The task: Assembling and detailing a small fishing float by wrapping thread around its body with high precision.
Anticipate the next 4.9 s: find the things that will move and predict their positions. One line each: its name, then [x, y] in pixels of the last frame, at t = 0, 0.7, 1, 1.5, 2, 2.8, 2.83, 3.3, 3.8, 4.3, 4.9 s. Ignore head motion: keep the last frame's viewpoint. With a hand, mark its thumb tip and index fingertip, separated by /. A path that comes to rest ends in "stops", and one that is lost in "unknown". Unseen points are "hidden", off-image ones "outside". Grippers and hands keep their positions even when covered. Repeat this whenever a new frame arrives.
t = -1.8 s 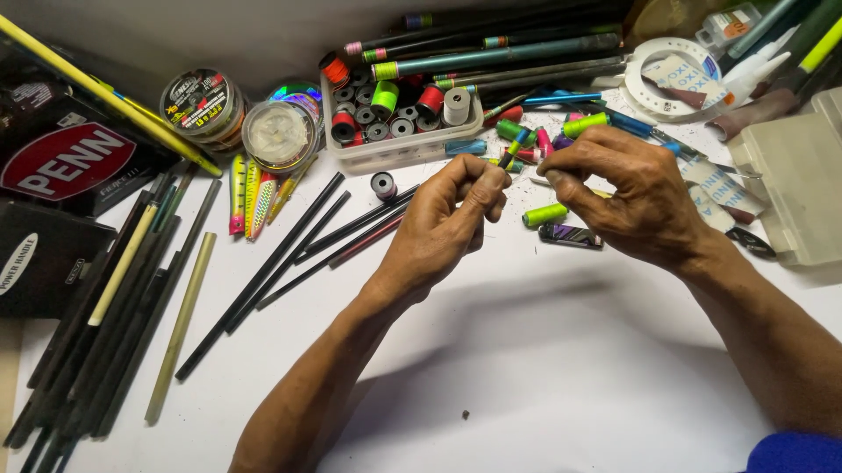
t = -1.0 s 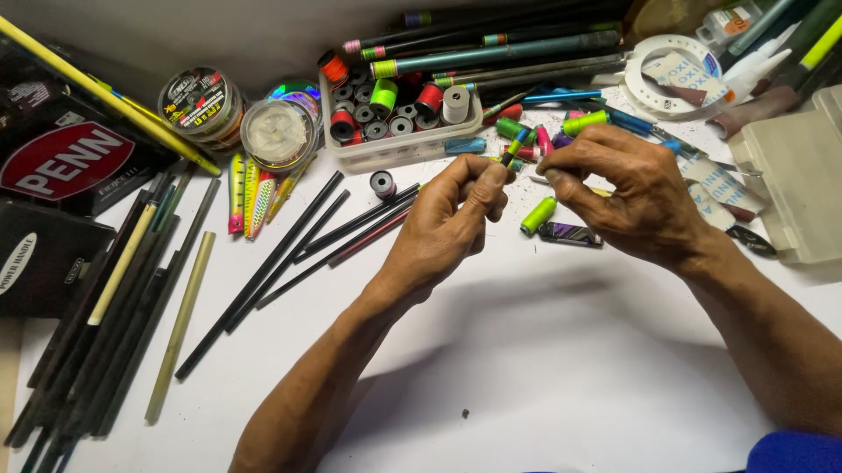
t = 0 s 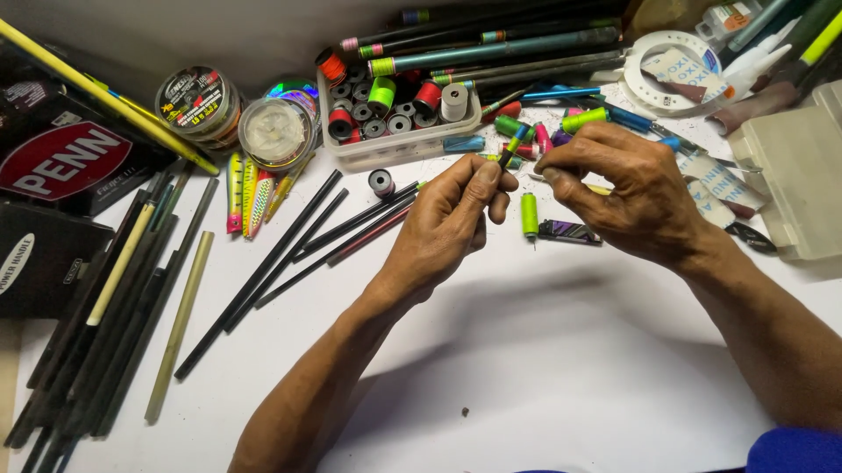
black float tube with green and blue thread bands: [508, 152] [512, 154] [501, 144] [483, 132] [489, 134] [512, 147] [515, 146] [530, 148] [518, 140] [521, 148] [508, 145]
yellow utility knife: [600, 191] [597, 190] [595, 190] [594, 190] [595, 171] [621, 178] [623, 178] [622, 185] [624, 186] [624, 189] [617, 174]
left hand: [496, 165]/[516, 192] [507, 177]/[516, 153] [498, 163]/[504, 131] [478, 151]/[491, 125] [480, 151]/[494, 124] [493, 168]/[518, 141] [496, 168]/[521, 142] [519, 172]/[537, 145] [511, 164]/[528, 134] [509, 171]/[524, 143] [500, 170]/[516, 136]
right hand: [548, 170]/[542, 167] [549, 169]/[543, 166] [551, 158]/[544, 158] [596, 202]/[601, 178] [599, 178]/[602, 172] [587, 184]/[564, 154] [586, 184]/[565, 154] [580, 186]/[559, 159] [583, 187]/[569, 159] [587, 188]/[568, 163] [617, 181]/[610, 163]

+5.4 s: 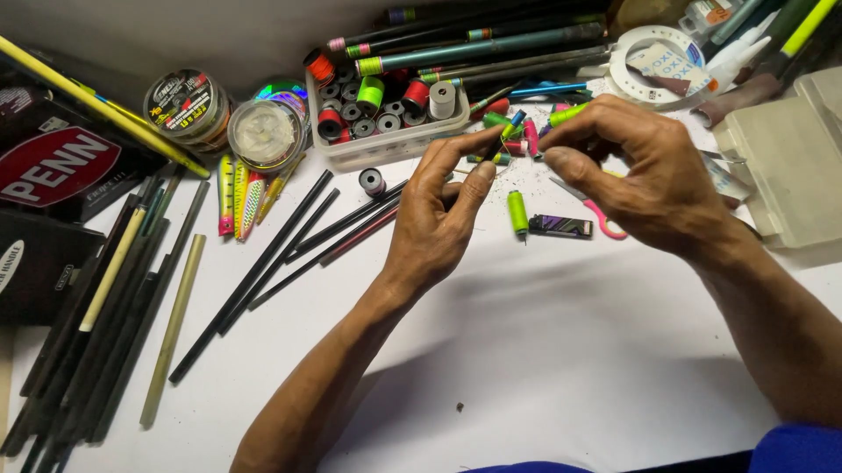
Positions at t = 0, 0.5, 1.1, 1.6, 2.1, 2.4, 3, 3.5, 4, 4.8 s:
black float tube with green and blue thread bands: [500, 142] [490, 138] [501, 142] [511, 154] [510, 153] [510, 156] [491, 144] [479, 135] [490, 144] [477, 135]
yellow utility knife: [619, 174] [656, 190] stops
left hand: [489, 167]/[504, 129] [482, 165]/[490, 123] [492, 172]/[502, 131] [500, 181]/[510, 142] [500, 183]/[509, 142] [498, 184]/[512, 143] [483, 170]/[490, 134] [473, 163]/[480, 126] [484, 170]/[491, 133] [471, 164]/[476, 124]
right hand: [548, 155]/[542, 146] [508, 178]/[507, 181] [524, 164]/[526, 154] [521, 168]/[529, 168] [519, 178]/[524, 166] [521, 161]/[522, 160] [526, 176]/[532, 187] [545, 153]/[530, 136] [515, 178]/[501, 182] [487, 184]/[526, 220]

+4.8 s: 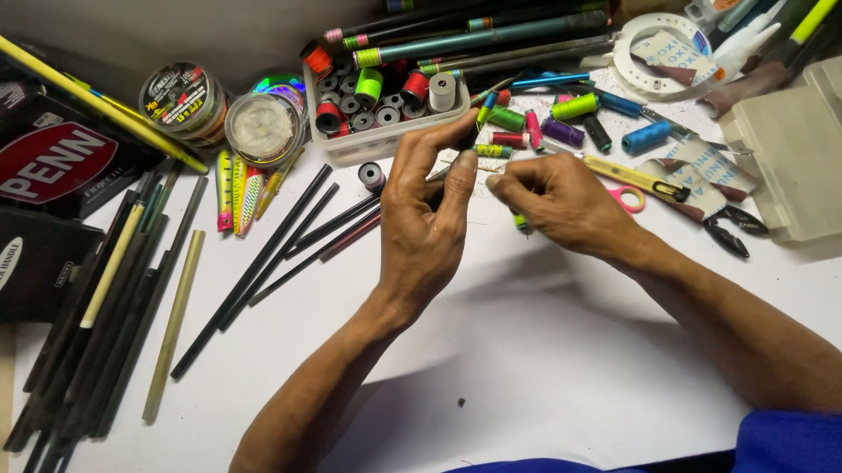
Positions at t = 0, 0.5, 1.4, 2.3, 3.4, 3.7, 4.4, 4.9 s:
black float tube with green and blue thread bands: [476, 126] [486, 133] [507, 152] [507, 153] [489, 141] [465, 127] stops
lime green thread spool: [521, 221] [521, 221] [521, 221] [521, 221] [521, 221] [521, 221] [521, 221] [516, 200]
thin wooden stick: [484, 168] [484, 168] [484, 168] [484, 168] [484, 168] [484, 168] [504, 128] [520, 96]
left hand: [470, 156]/[475, 114] [478, 163]/[484, 120] [496, 175]/[510, 142] [498, 176]/[511, 144] [481, 165]/[491, 130] [460, 153]/[469, 123] [455, 151]/[464, 117] [460, 156]/[472, 121]
right hand: [487, 176]/[527, 213] [531, 153]/[527, 137] [523, 140]/[529, 141] [524, 141]/[527, 140] [578, 99]/[561, 99] [550, 163]/[546, 153] [482, 164]/[491, 158] [549, 107]/[544, 89]

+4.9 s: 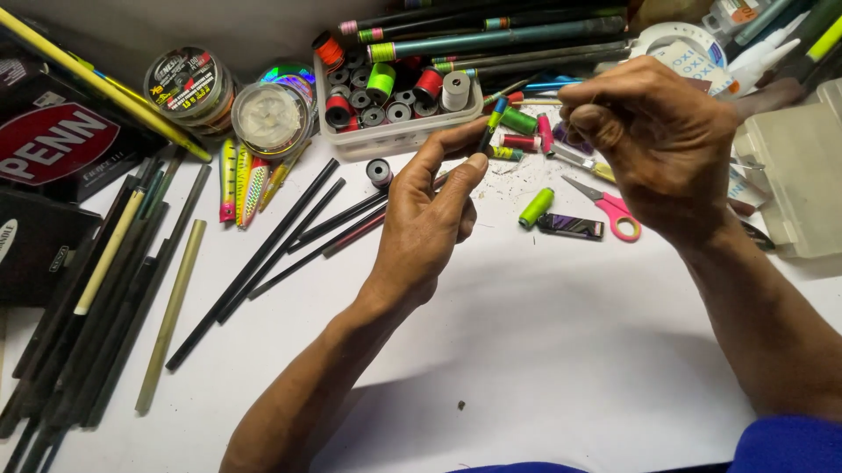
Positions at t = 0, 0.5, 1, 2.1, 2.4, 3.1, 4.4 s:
black float tube with green and blue thread bands: [488, 131] [484, 131] [488, 134] [494, 137] [494, 137] [494, 137] [504, 146]
thin wooden stick: [559, 104] [623, 51] [663, 61] [550, 130] [551, 131] [551, 135] [554, 124]
left hand: [481, 159]/[493, 125] [477, 159]/[486, 123] [483, 161]/[495, 125] [485, 162]/[493, 128] [487, 163]/[495, 128] [484, 166]/[492, 129] [499, 165]/[506, 137]
right hand: [575, 114]/[570, 95] [620, 68]/[637, 39] [697, 62]/[665, 51] [567, 134]/[558, 124] [567, 135]/[557, 123] [566, 136]/[557, 124] [569, 116]/[558, 113]

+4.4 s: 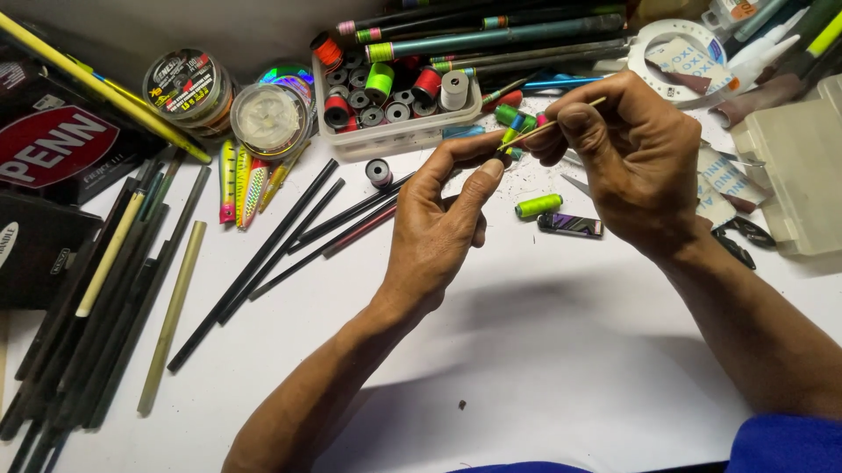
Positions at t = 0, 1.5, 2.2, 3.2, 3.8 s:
black float tube with green and blue thread bands: [503, 146] [508, 161] [511, 154] [525, 149] [528, 155]
thin wooden stick: [551, 124] [555, 133] [611, 101] [610, 140] [583, 168]
left hand: [498, 165]/[505, 136] [501, 164]/[511, 153] [501, 167]/[515, 145] [505, 176]/[522, 136] [508, 181]/[528, 139]
right hand: [567, 115]/[556, 112] [561, 113]/[557, 124] [632, 63]/[616, 91] [545, 137]/[552, 137] [565, 128]/[563, 141]

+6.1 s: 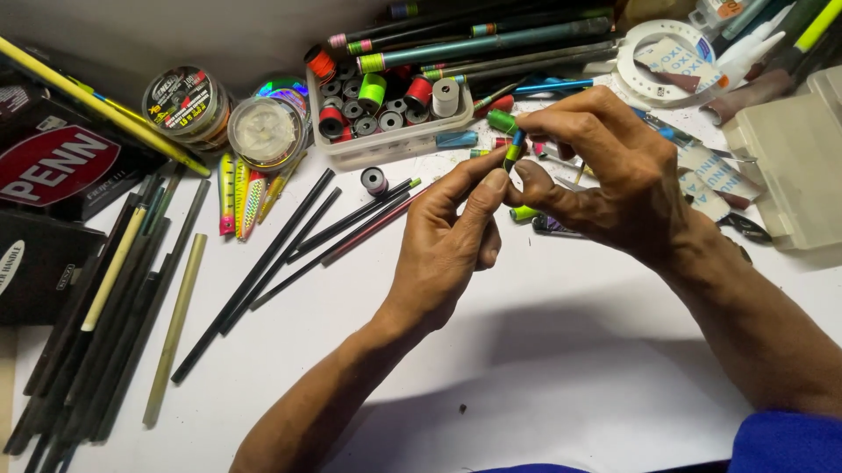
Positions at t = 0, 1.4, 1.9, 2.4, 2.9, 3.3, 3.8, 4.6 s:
thin wooden stick: [580, 172] [571, 172] [565, 172] [572, 172] [569, 180] [568, 180] [567, 174] [589, 151]
right hand: [511, 167]/[524, 125] [515, 154]/[516, 125] [505, 163]/[515, 130] [509, 160]/[525, 151] [505, 161]/[515, 150] [506, 162]/[516, 152] [508, 172]/[518, 132] [546, 131]/[525, 104]

